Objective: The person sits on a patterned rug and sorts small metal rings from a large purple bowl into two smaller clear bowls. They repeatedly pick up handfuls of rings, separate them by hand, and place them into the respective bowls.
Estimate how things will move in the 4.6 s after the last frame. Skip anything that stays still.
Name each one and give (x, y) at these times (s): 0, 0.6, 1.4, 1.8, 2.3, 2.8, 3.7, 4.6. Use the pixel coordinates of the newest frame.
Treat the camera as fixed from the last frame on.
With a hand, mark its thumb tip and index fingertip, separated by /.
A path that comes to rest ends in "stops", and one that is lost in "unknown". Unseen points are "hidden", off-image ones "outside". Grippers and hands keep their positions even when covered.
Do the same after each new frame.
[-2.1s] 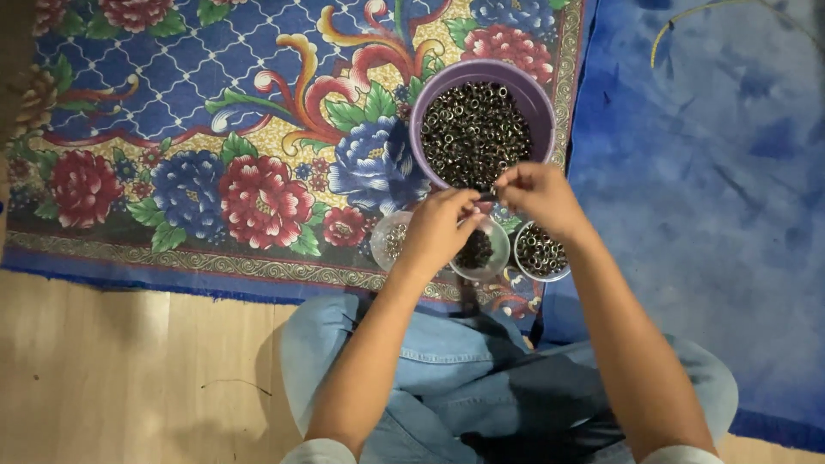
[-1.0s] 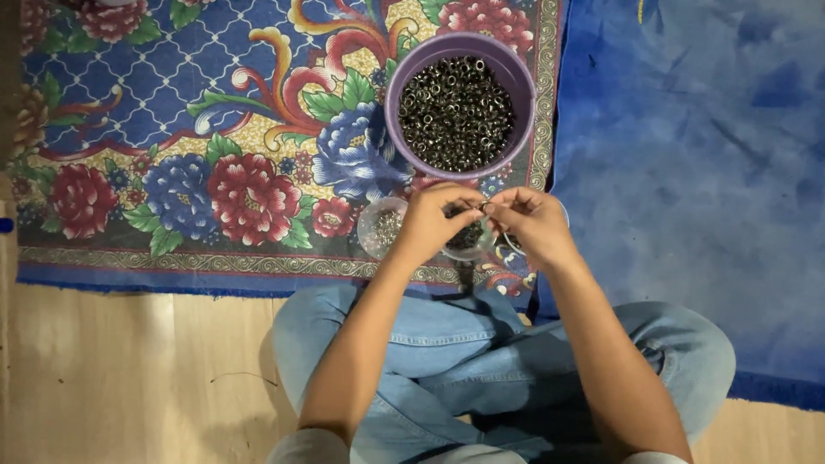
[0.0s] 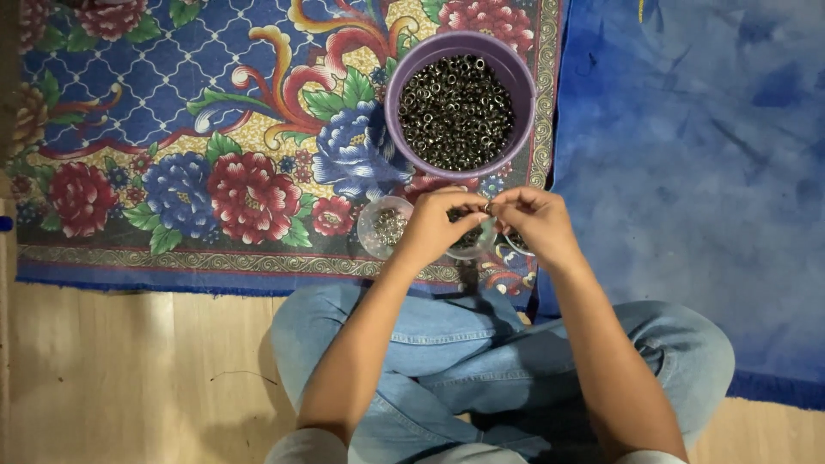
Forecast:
left hand: (482, 220)/(487, 205) (479, 218)/(484, 210) (478, 216)/(480, 207) (484, 224)/(485, 218) (462, 224)/(460, 211) (464, 240)/(461, 218) (462, 237)/(458, 216) (468, 197)/(471, 189)
right hand: (495, 211)/(493, 201) (490, 217)/(487, 209) (556, 208)/(552, 196) (499, 220)/(491, 209) (530, 217)/(525, 212) (507, 162)/(506, 157) (493, 137)/(484, 131) (473, 212)/(469, 200)

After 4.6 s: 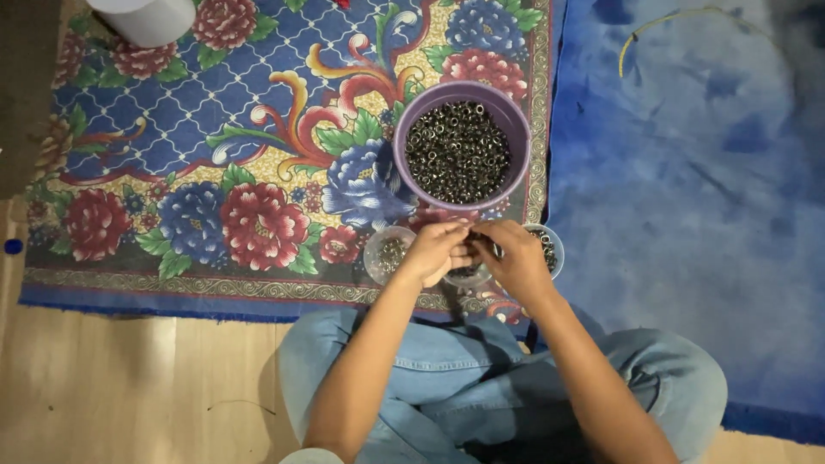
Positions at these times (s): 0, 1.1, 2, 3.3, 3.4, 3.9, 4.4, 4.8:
left hand: (469, 229)/(472, 222) (475, 243)/(481, 241) (477, 239)/(480, 232) (481, 240)/(489, 234) (481, 239)/(490, 235) (475, 235)/(485, 221) (484, 244)/(489, 225) (482, 239)/(486, 220)
right hand: (475, 242)/(471, 230) (539, 259)/(544, 257) (485, 246)/(483, 239) (489, 246)/(487, 231) (491, 246)/(488, 236) (537, 264)/(540, 257) (492, 250)/(491, 237) (490, 242)/(489, 232)

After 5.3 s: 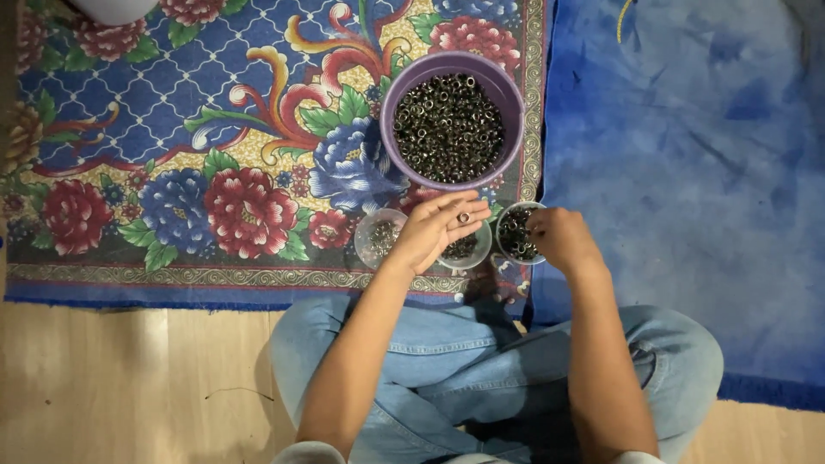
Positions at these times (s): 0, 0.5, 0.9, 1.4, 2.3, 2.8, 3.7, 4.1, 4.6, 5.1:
small metal ring: hidden hidden hidden hidden hidden (472, 179) (466, 220) stops
left hand: (462, 202)/(476, 192) (470, 213)/(479, 202) (455, 227)/(450, 233) (460, 249)/(454, 228) (457, 247)/(454, 226) (453, 224)/(449, 201) (460, 232)/(463, 227) (457, 229)/(455, 222) (391, 232)/(392, 235) (436, 230)/(440, 214)
right hand: (537, 234)/(526, 228) (471, 235)/(470, 223) (546, 237)/(532, 236) (479, 160)/(478, 160) (454, 129)/(449, 122) (461, 196)/(457, 182) (469, 231)/(469, 219) (456, 226)/(458, 213) stops

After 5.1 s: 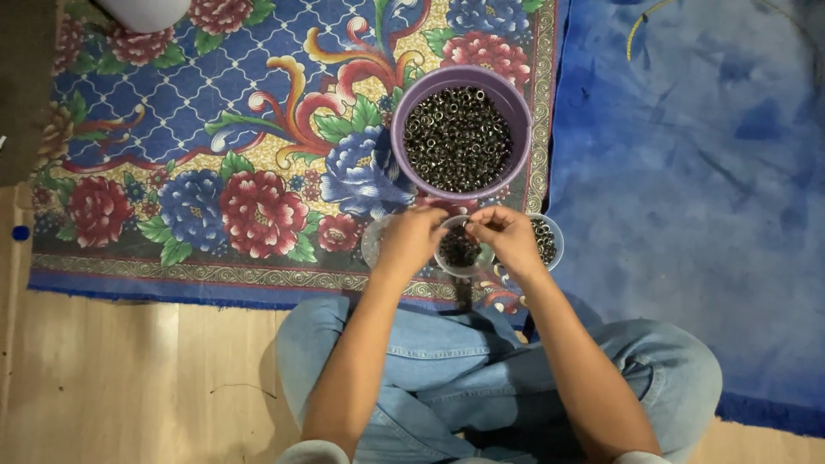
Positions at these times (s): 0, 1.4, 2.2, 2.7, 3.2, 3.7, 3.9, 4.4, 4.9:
left hand: (442, 235)/(447, 220) (466, 228)/(470, 219) (452, 221)/(459, 213) (471, 233)/(474, 212) (463, 215)/(465, 204) (460, 210)/(459, 200) (459, 210)/(456, 200) (471, 224)/(470, 213) (461, 213)/(462, 205)
right hand: (465, 230)/(470, 218) (475, 221)/(476, 215) (478, 221)/(481, 216) (486, 219)/(488, 212) (488, 210)/(486, 204) (493, 211)/(492, 204) (487, 236)/(482, 224) (481, 229)/(476, 215) (526, 236)/(525, 230)

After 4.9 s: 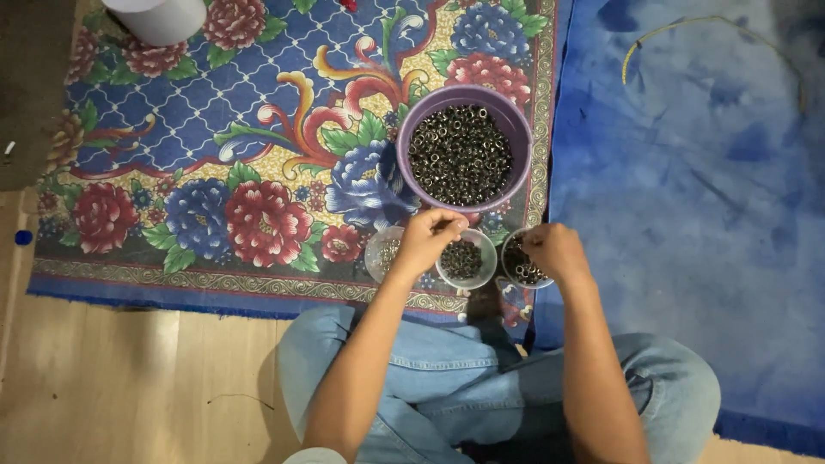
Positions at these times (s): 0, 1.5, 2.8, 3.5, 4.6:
small metal ring: hidden hidden hidden (470, 173) (478, 240)
left hand: (463, 224)/(464, 218) (452, 221)/(449, 204) (444, 221)/(441, 205) (446, 219)/(445, 210) (439, 231)/(445, 228)
right hand: (525, 249)/(524, 244) (477, 157)/(475, 152) (469, 163)/(463, 155) (470, 177)/(463, 167) (480, 242)/(478, 233)

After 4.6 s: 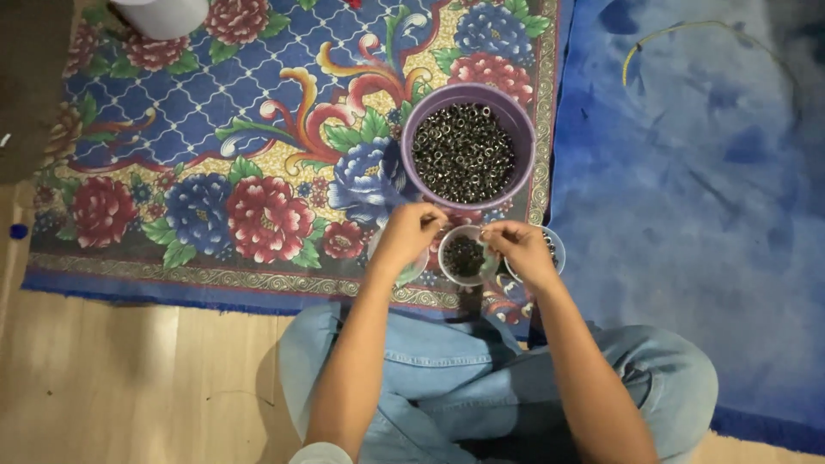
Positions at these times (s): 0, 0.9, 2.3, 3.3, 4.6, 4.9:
left hand: (444, 227)/(450, 224) (411, 239)/(403, 238) (456, 221)/(452, 212) (463, 208)/(456, 211) (458, 225)/(457, 217) (452, 233)/(446, 224)
right hand: (484, 238)/(483, 229) (483, 249)/(480, 237) (478, 176)/(467, 161) (472, 216)/(470, 209) (549, 227)/(554, 217) (488, 184)/(487, 175)

